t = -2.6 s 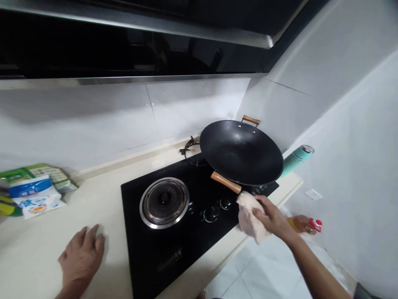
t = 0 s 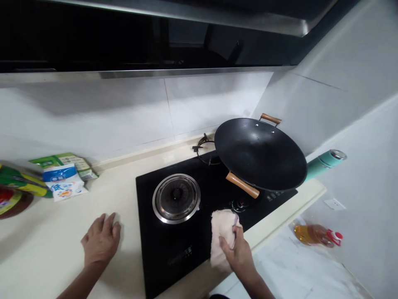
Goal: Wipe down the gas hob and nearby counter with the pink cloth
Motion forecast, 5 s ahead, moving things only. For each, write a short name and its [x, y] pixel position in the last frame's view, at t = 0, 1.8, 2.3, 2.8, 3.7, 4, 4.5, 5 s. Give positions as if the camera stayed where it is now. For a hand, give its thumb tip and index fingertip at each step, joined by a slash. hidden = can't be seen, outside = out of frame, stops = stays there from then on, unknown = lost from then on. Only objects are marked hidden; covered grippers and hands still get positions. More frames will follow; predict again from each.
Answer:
pink cloth: [223, 235] hidden hidden hidden [290, 204] [263, 212] [179, 264] [221, 241]

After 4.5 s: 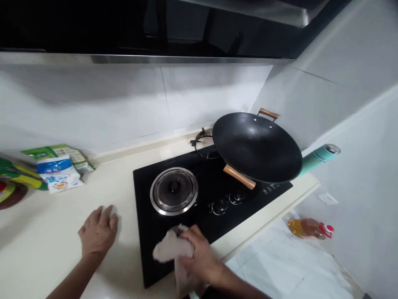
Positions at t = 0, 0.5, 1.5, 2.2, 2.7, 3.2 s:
pink cloth: [176, 253] [217, 232] [273, 203] outside [178, 258] [186, 243]
left hand: [113, 214]/[111, 207] [113, 216]/[111, 208] [114, 216]/[112, 208] [116, 221]/[116, 211] outside/[59, 277] outside/[56, 279]

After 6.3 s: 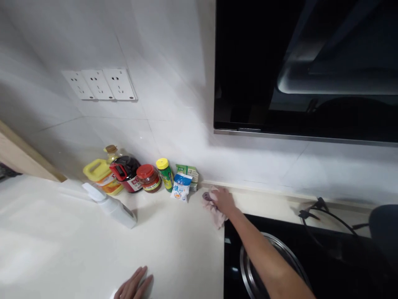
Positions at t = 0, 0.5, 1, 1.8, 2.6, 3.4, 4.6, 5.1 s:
pink cloth: [215, 208] [274, 218] [212, 258] [260, 221] [210, 212] [180, 294] [206, 271] [207, 248]
right hand: [214, 200]/[212, 192] [271, 210]/[274, 208] [214, 257]/[208, 240] [257, 215]/[267, 212] [209, 220]/[209, 207] outside/[167, 286] [211, 243]/[207, 235] [195, 267]/[194, 244]

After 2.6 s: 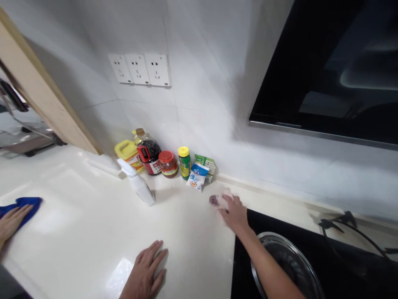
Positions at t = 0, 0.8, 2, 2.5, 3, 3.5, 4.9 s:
pink cloth: [223, 203] [190, 269] [216, 255] [217, 236] [209, 230] [270, 217] [200, 269]
left hand: [162, 269]/[168, 251] [162, 269]/[167, 253] [163, 270]/[168, 254] [163, 271]/[168, 254] [163, 268]/[168, 251] [164, 268]/[168, 252] [194, 291]/[196, 257]
right hand: [222, 210]/[222, 199] [181, 286]/[179, 260] [223, 231]/[218, 223] [204, 250]/[205, 230] [202, 237]/[203, 223] [257, 205]/[263, 204] [225, 275]/[229, 256]

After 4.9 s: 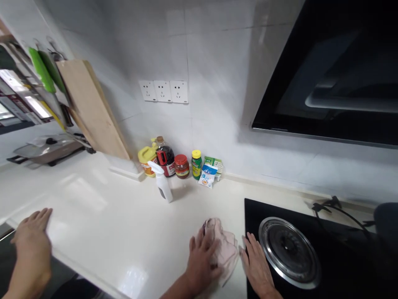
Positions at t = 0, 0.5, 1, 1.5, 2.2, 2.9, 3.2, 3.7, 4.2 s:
pink cloth: [219, 248] [219, 199] [215, 237] [206, 205] [227, 271] [229, 221] [219, 217] [205, 210] [226, 280]
left hand: [216, 266]/[215, 239] [223, 208]/[220, 198] [216, 250]/[219, 235] [216, 216]/[215, 202] [221, 287]/[230, 271] [233, 236]/[233, 223] unknown
right hand: [240, 253]/[242, 239] [245, 248]/[240, 236] [245, 247]/[240, 235] stops

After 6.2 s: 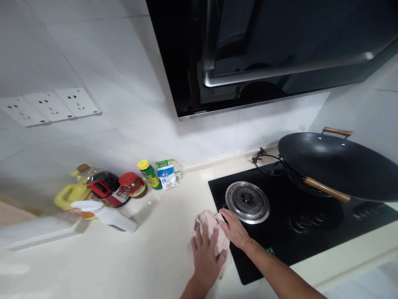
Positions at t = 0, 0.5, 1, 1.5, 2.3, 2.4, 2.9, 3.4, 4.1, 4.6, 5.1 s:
pink cloth: [210, 237] [207, 238] [220, 211] [233, 240] [221, 219] [233, 237] [229, 221] [259, 242] [213, 240] [202, 264] hidden
left hand: [217, 248]/[214, 228] [163, 252]/[160, 240] [164, 253]/[161, 241] [164, 254]/[160, 242] [165, 252]/[160, 241] [166, 252]/[160, 241] [165, 249]/[159, 239] [166, 248]/[159, 239] [173, 251]/[162, 243] stops
right hand: [222, 221]/[218, 211] [202, 257]/[197, 238] [218, 215]/[214, 205] [232, 256]/[227, 241] [223, 229]/[224, 219] [234, 244]/[231, 232] [220, 230]/[222, 213] [257, 251]/[254, 237] [203, 260]/[202, 239] [191, 291]/[186, 259] unknown

